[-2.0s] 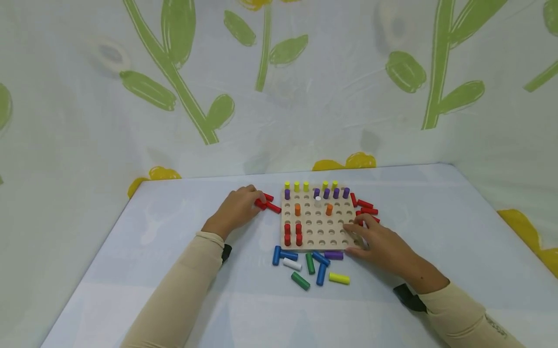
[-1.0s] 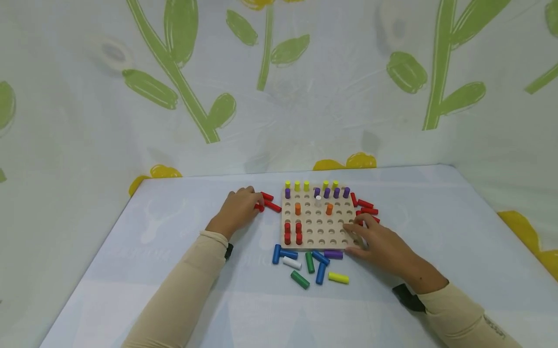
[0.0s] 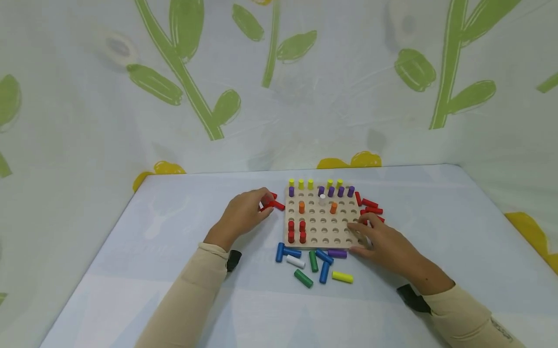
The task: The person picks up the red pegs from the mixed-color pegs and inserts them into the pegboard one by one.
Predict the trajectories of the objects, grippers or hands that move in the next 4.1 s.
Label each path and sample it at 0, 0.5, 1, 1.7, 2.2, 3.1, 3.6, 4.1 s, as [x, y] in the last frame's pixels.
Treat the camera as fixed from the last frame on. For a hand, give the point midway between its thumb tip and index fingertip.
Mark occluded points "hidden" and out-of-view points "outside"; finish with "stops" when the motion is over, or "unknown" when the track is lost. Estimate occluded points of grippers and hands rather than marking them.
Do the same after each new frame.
red cylindrical peg: [266, 206] [279, 204] [291, 207] [304, 215] [307, 219] [312, 219] stops
left hand: [271, 208] [282, 209] [295, 212] [306, 220] [310, 223] [315, 224] stops

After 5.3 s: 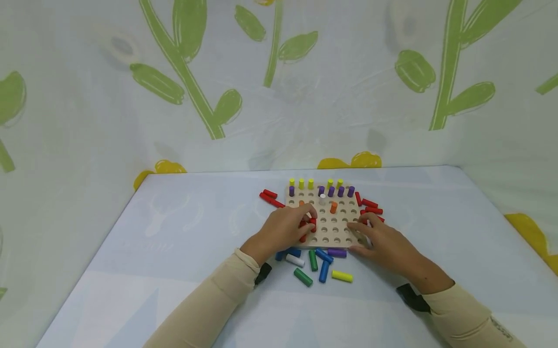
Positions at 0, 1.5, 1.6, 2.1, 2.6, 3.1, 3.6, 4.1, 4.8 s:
red cylindrical peg: [278, 204] [278, 204] [278, 204] [278, 204] [278, 204] [278, 205] [275, 212] [279, 205] [292, 202]
left hand: [315, 226] [310, 216] [304, 212] [281, 198] [274, 203] [276, 210] [275, 215] [280, 207] [296, 205]

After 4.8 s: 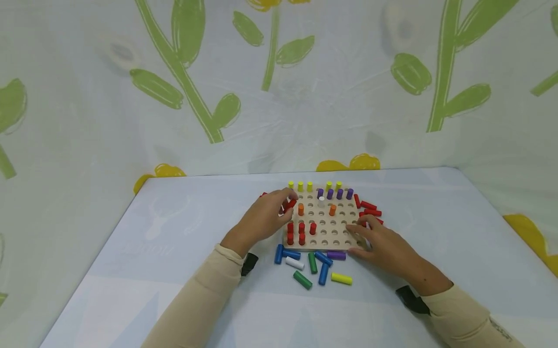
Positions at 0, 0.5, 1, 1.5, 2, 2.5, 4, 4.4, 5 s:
red cylindrical peg: [290, 204] [301, 212] [308, 218] [312, 225] [313, 232] [312, 235] stops
left hand: [295, 207] [305, 216] [312, 223] [315, 233] [316, 240] [316, 241] [318, 242] [309, 226] [290, 210]

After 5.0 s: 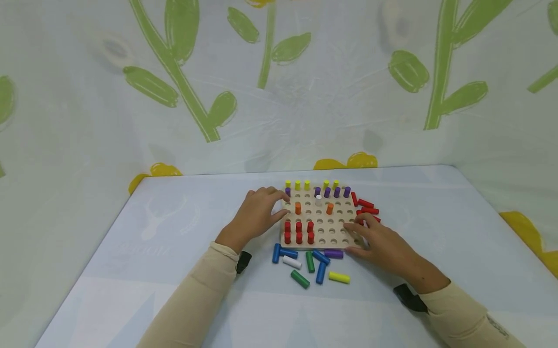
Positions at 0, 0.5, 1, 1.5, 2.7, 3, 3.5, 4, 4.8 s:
red cylindrical peg: [262, 200] [262, 200] [262, 200] [265, 202] [262, 207] [264, 210] [267, 206] [277, 201] [312, 203]
left hand: [287, 209] [274, 205] [270, 207] [267, 209] [264, 212] [265, 215] [269, 210] [280, 202] [313, 208]

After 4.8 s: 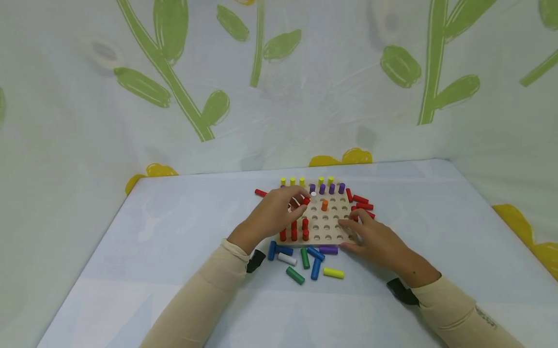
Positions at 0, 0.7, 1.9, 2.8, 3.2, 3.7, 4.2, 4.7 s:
red cylindrical peg: [304, 201] [313, 209] [315, 219] [315, 222] stops
left hand: [306, 206] [317, 214] [317, 223] [316, 225] [317, 225] [297, 198] [274, 189] [265, 193]

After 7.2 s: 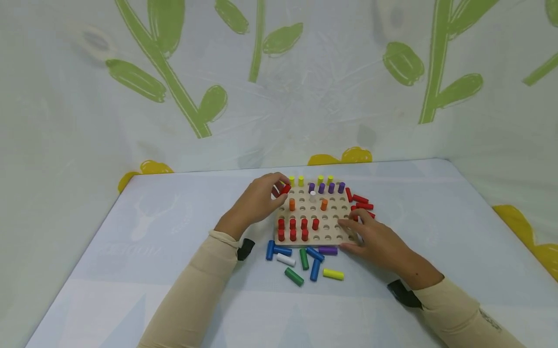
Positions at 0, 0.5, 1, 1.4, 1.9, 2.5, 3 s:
red cylindrical peg: [285, 189] [302, 203] [313, 216] [314, 224] [316, 230] stops
left hand: [287, 193] [304, 208] [314, 222] [315, 229] [318, 236] stops

